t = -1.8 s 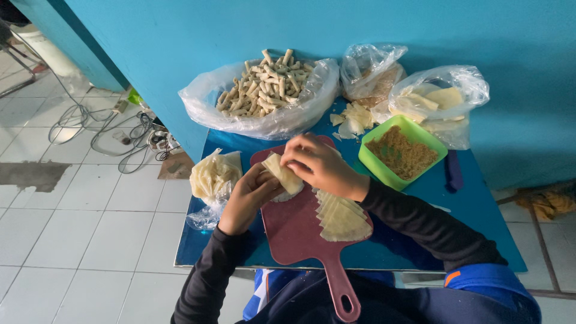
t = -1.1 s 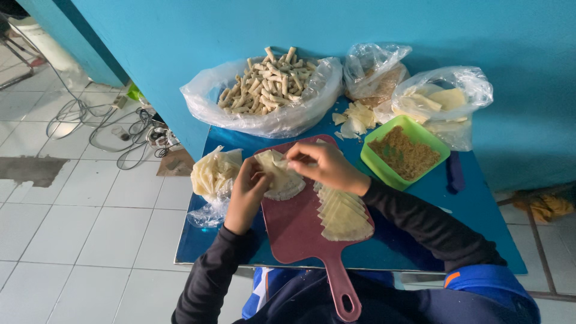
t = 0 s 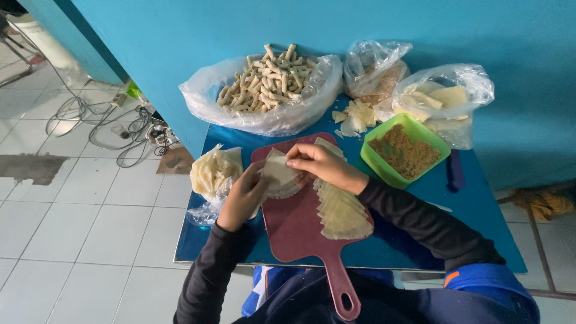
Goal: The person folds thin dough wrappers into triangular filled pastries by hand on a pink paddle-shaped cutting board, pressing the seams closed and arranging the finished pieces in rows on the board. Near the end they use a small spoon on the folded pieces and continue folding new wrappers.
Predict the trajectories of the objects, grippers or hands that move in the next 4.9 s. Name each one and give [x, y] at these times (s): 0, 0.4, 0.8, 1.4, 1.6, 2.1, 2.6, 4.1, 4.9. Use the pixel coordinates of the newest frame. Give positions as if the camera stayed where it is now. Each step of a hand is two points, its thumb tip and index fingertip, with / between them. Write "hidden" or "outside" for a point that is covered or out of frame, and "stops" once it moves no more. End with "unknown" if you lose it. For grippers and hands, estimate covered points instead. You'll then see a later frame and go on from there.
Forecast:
small stack of dough wrappers: [256, 208] [258, 212] [261, 216] [271, 192] [273, 174] [283, 176] [254, 164] hidden hidden
thin triangular dough wrapper: [280, 174] [280, 186] [281, 186] hidden hidden hidden [281, 188] hidden hidden
thin triangular dough wrapper: hidden hidden hidden hidden hidden hidden [276, 168] [281, 192] [281, 193]
left hand: [267, 179]/[270, 164] [271, 192]/[264, 172] [273, 193]/[265, 174] [264, 197]/[259, 160] [271, 189]/[264, 153] [267, 170]/[275, 168] [241, 165]/[250, 164] [271, 195]/[261, 187] [271, 195]/[261, 187]
right hand: [290, 163]/[287, 165] [293, 188]/[290, 174] [293, 187]/[292, 173] [279, 198]/[275, 180] [280, 182]/[276, 172] [285, 173]/[275, 161] [291, 170]/[291, 166] [293, 191]/[281, 166] [293, 191]/[281, 172]

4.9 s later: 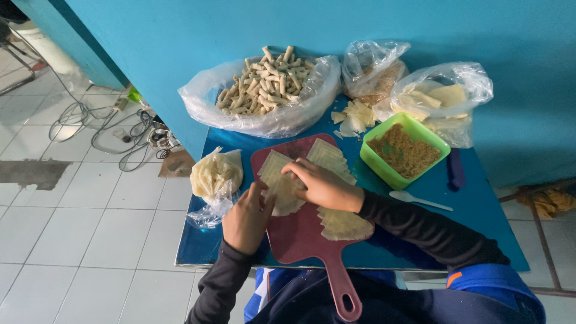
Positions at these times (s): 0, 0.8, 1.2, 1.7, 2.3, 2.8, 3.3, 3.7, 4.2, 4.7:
small stack of dough wrappers: hidden [285, 186] [284, 203] [286, 204] [291, 203] stops
left hand: [274, 198]/[264, 190] [273, 192]/[266, 169] [274, 209]/[269, 183] [275, 208]/[274, 190] [274, 195]/[273, 180] [287, 173]/[293, 150] [288, 176]/[293, 156] stops
right hand: [296, 193]/[284, 174] [291, 183]/[282, 175] [295, 204]/[288, 187] [297, 206]/[290, 186] [324, 158]/[320, 152] [400, 98]/[410, 85] [411, 105]/[411, 91] [430, 77]/[433, 71] [432, 99]/[430, 76] [442, 74]/[453, 62]

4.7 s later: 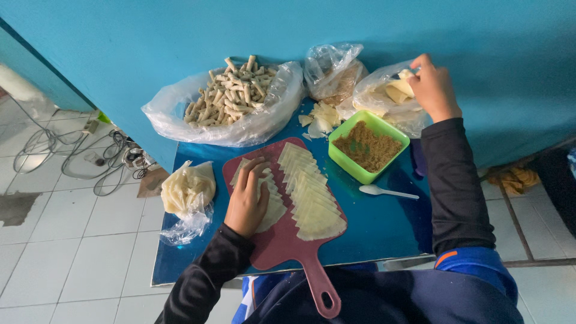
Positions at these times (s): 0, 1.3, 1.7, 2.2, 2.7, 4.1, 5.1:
thick stack of triangular dough wrappers: [402, 86] [268, 170] [268, 175] [260, 179] [265, 171] [267, 177] [252, 209]
crumpled clump of dough wrappers: hidden hidden [287, 164] [277, 179] [325, 127] hidden hidden
left hand: [264, 185]/[267, 165] [257, 174]/[274, 170] [263, 182]/[274, 174] [266, 178]/[271, 172] [258, 180]/[263, 163] [275, 195]/[269, 176] [244, 174]/[270, 176]
right hand: [402, 70]/[410, 58] [275, 185]/[265, 166] [279, 168]/[271, 160] [276, 172]/[244, 156] [336, 116]/[323, 108] [273, 182]/[271, 170] [284, 152]/[283, 151]

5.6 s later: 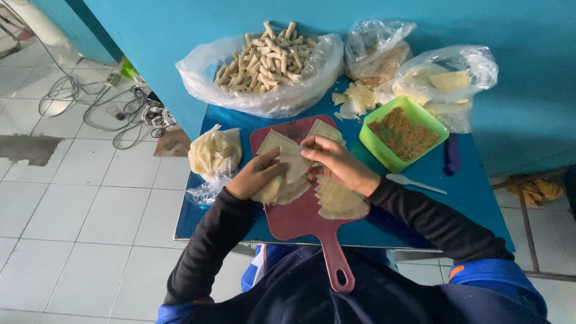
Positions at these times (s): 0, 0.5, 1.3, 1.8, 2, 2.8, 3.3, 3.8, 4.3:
thick stack of triangular dough wrappers: [268, 191] hidden hidden [260, 202] [284, 179] [293, 161] [291, 156] [291, 154] [288, 167]
thin triangular dough wrapper: [294, 166] [284, 186] [284, 188] stops
left hand: [284, 167]/[288, 152] [274, 189]/[267, 170] [271, 192]/[272, 184] [271, 185]/[272, 173] [279, 182]/[287, 148] [287, 163]/[291, 163] [285, 169]/[290, 147] [289, 171]/[289, 145] [276, 164]/[283, 154]
right hand: [305, 152]/[299, 150] [298, 187]/[295, 173] [299, 188]/[296, 180] [295, 190]/[295, 178] [292, 188]/[287, 164] [303, 163]/[310, 154] [297, 178]/[299, 163] [299, 173]/[300, 163] [317, 140]/[312, 144]

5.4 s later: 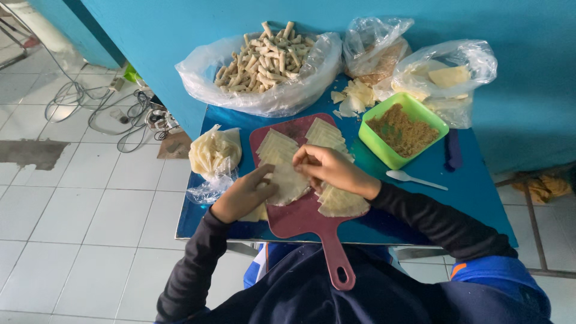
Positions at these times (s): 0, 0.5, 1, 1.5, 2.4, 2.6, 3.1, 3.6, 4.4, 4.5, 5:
thick stack of triangular dough wrappers: [256, 213] [262, 204] [269, 194] [276, 183] [292, 167] [288, 170] [265, 210] [262, 222] [264, 203] [264, 200] [290, 169]
thin triangular dough wrapper: [287, 183] [286, 195] [286, 194] [287, 200] [287, 200] [287, 200] hidden hidden hidden hidden hidden
thin triangular dough wrapper: hidden hidden hidden hidden hidden hidden [297, 177] [287, 193] [287, 199] stops
left hand: [275, 188]/[276, 171] [275, 200]/[268, 186] [276, 196]/[270, 185] [275, 174]/[276, 156] [278, 159]/[287, 158] [272, 157]/[281, 159] [279, 182]/[288, 179] [278, 204]/[268, 185] [278, 210]/[269, 186] [274, 202]/[266, 171] [279, 168]/[282, 159]
right hand: [297, 170]/[295, 168] [299, 189]/[298, 179] [298, 188]/[297, 180] [289, 190]/[286, 176] [301, 163]/[295, 148] [303, 163]/[303, 156] [303, 165]/[302, 161] [298, 195]/[285, 169] [300, 195]/[287, 173] [289, 199]/[282, 177] [304, 157]/[303, 146]

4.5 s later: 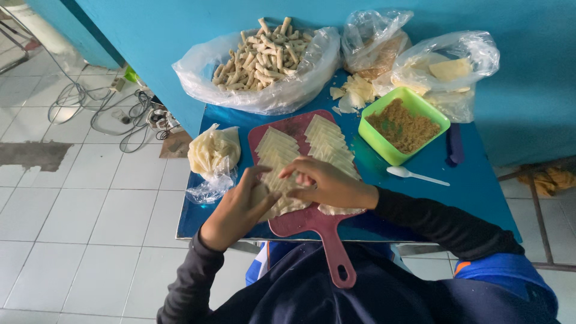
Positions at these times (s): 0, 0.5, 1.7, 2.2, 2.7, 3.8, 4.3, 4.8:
thick stack of triangular dough wrappers: [265, 198] [291, 166] [284, 154] [284, 153] [286, 167] hidden hidden hidden
thin triangular dough wrapper: hidden hidden hidden hidden [303, 146] [299, 175] [300, 175] [290, 192]
left hand: [275, 200]/[267, 169] [280, 166]/[283, 157] [273, 160]/[278, 144] [274, 161]/[277, 142] [276, 167]/[280, 151] [295, 176]/[291, 173] [291, 178]/[291, 174] [282, 192]/[284, 174]
right hand: [290, 197]/[283, 175] [304, 155]/[304, 144] [300, 181]/[300, 170] [300, 174]/[299, 167] [321, 128]/[315, 130] [303, 162]/[292, 155] [308, 169]/[303, 160] [300, 171]/[285, 167]

